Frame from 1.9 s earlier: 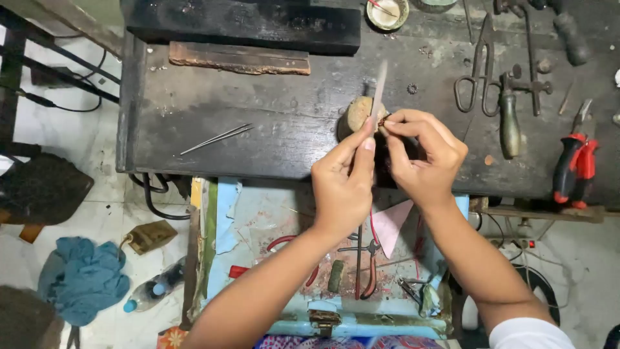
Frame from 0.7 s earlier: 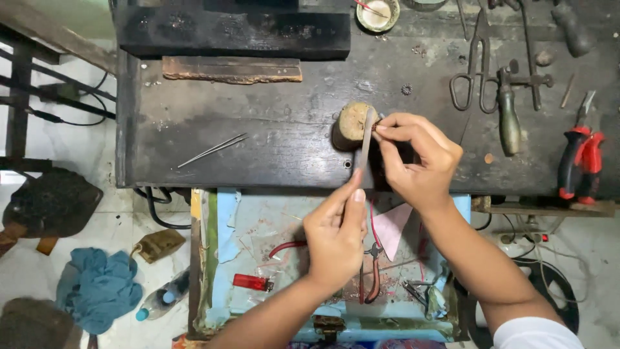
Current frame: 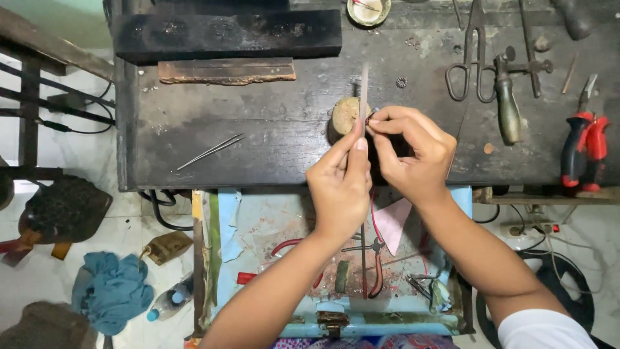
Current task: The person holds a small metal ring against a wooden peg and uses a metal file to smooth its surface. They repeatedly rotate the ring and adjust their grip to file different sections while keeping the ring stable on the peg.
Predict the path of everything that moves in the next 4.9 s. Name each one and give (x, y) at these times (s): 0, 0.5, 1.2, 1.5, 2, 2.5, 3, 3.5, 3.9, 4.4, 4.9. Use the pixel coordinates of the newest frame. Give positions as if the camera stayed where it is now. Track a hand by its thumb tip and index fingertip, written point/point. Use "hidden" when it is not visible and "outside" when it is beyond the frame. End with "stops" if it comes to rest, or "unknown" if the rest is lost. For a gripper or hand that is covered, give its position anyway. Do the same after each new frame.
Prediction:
flat metal file: (362, 116) (363, 120) (355, 116) (358, 133) (361, 145) (357, 135) (365, 114) (360, 130) (345, 143) (353, 119) (362, 122)
left hand: (361, 144)/(359, 120) (360, 149)/(360, 126) (352, 145)/(351, 121) (356, 163)/(354, 141) (363, 175)/(362, 151) (357, 168)/(355, 143) (362, 141)/(362, 117) (356, 159)/(357, 135) (342, 175)/(342, 151) (348, 151)/(349, 125) (361, 155)/(360, 131)

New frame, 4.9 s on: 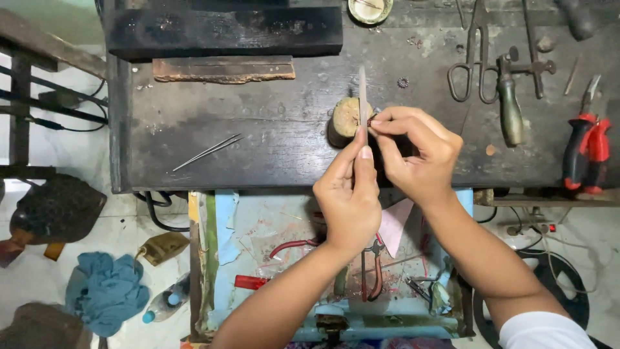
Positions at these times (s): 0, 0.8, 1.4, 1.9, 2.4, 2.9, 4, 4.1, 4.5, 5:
flat metal file: (363, 122) (360, 128) (366, 114) (367, 135) (384, 149) (389, 148) (354, 163) (355, 163) (357, 149) (361, 125)
small metal ring: (370, 123) (371, 123) (372, 123) (387, 189) (396, 203) (396, 204) (369, 123) stops
left hand: (362, 155)/(361, 131) (360, 157)/(358, 132) (361, 138)/(364, 116) (374, 195)/(372, 182) (385, 208)/(387, 198) (385, 208)/(387, 197) (346, 196)/(350, 167) (346, 196)/(350, 167) (352, 180)/(355, 154) (352, 150)/(361, 126)
right hand: (377, 122)/(375, 129) (378, 123)/(376, 129) (379, 124)/(375, 130) (392, 194)/(396, 190) (399, 205)/(405, 200) (398, 205)/(405, 202) (373, 125)/(377, 128) (374, 124)/(376, 128) (370, 121)/(373, 126) (371, 119)/(374, 126)

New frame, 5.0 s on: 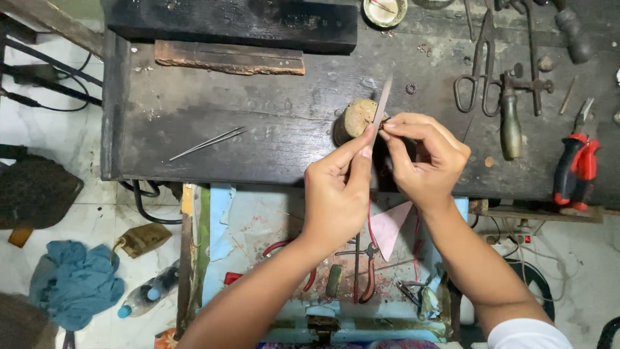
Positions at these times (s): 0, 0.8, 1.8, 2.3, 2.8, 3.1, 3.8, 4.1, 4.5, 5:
flat metal file: (375, 128) (376, 125) (374, 144) (376, 126) (375, 141) (380, 125) (393, 131) (410, 144) (412, 143) (418, 142)
small metal ring: (383, 125) (383, 125) (385, 125) (384, 126) (385, 127) (387, 126) (409, 184) (421, 206) stops
left hand: (364, 153)/(375, 129) (370, 158)/(372, 130) (367, 171)/(372, 143) (364, 145)/(374, 122) (370, 167)/(373, 139) (366, 148)/(375, 119) (401, 188)/(401, 168) (415, 209)/(416, 199) stops
right hand: (385, 122)/(388, 130) (386, 124)/(387, 129) (390, 126)/(387, 129) (389, 126)/(387, 129) (390, 127)/(389, 130) (392, 125)/(390, 130) (410, 186)/(416, 183) (423, 210)/(427, 206) (422, 208)/(427, 204) (428, 215)/(428, 203)

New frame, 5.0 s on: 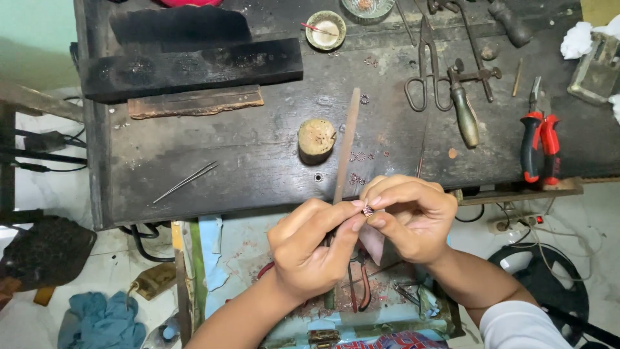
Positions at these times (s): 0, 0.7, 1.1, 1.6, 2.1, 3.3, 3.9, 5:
flat metal file: (345, 155) (344, 152) (343, 151) (333, 145) (300, 168) (317, 182) (320, 170) (315, 141)
small metal ring: (367, 209) (366, 206) (365, 203) (356, 194) (331, 142) stops
left hand: (356, 216)/(355, 207) (356, 210)/(353, 204) (351, 206)/(352, 200) (345, 194)/(351, 191) (298, 197)/(298, 168) (317, 212)/(317, 186) (319, 198)/(319, 173) (317, 175)/(316, 150)
right hand: (373, 219)/(374, 207) (369, 213)/(373, 203) (367, 209)/(373, 201) (356, 197)/(363, 197) (334, 147)/(335, 147) (331, 141)/(335, 144) stops

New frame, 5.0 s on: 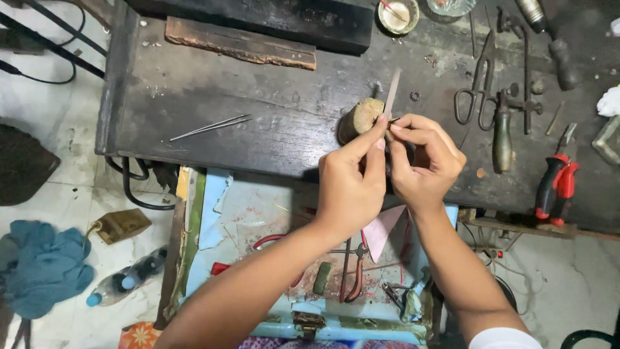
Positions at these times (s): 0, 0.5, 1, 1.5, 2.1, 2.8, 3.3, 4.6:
flat metal file: (385, 120) (382, 117) (382, 114) (383, 115) (377, 120) (375, 156) (375, 156) (379, 119)
left hand: (375, 156)/(383, 129) (368, 149)/(377, 125) (372, 155)/(379, 130) (375, 151)/(379, 124) (368, 156)/(373, 127) (370, 187)/(372, 160) (366, 187)/(371, 159) (371, 146)/(378, 117)

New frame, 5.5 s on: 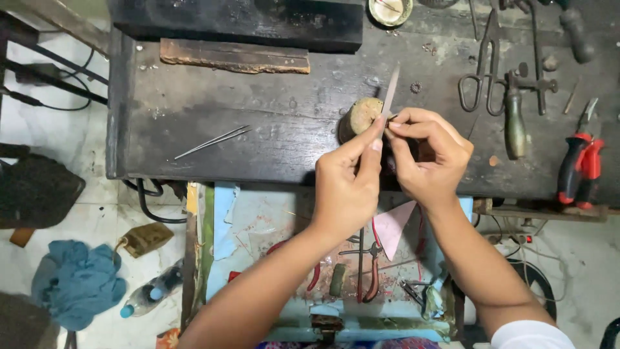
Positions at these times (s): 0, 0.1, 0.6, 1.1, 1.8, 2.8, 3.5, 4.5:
flat metal file: (384, 116) (381, 118) (385, 116) (383, 113) (375, 116) (379, 129) (383, 127) (385, 116)
left hand: (375, 143)/(382, 116) (370, 145)/(379, 118) (379, 144)/(383, 114) (379, 143)/(379, 113) (369, 146)/(372, 118) (372, 160)/(376, 132) (379, 158)/(382, 130) (378, 139)/(381, 109)

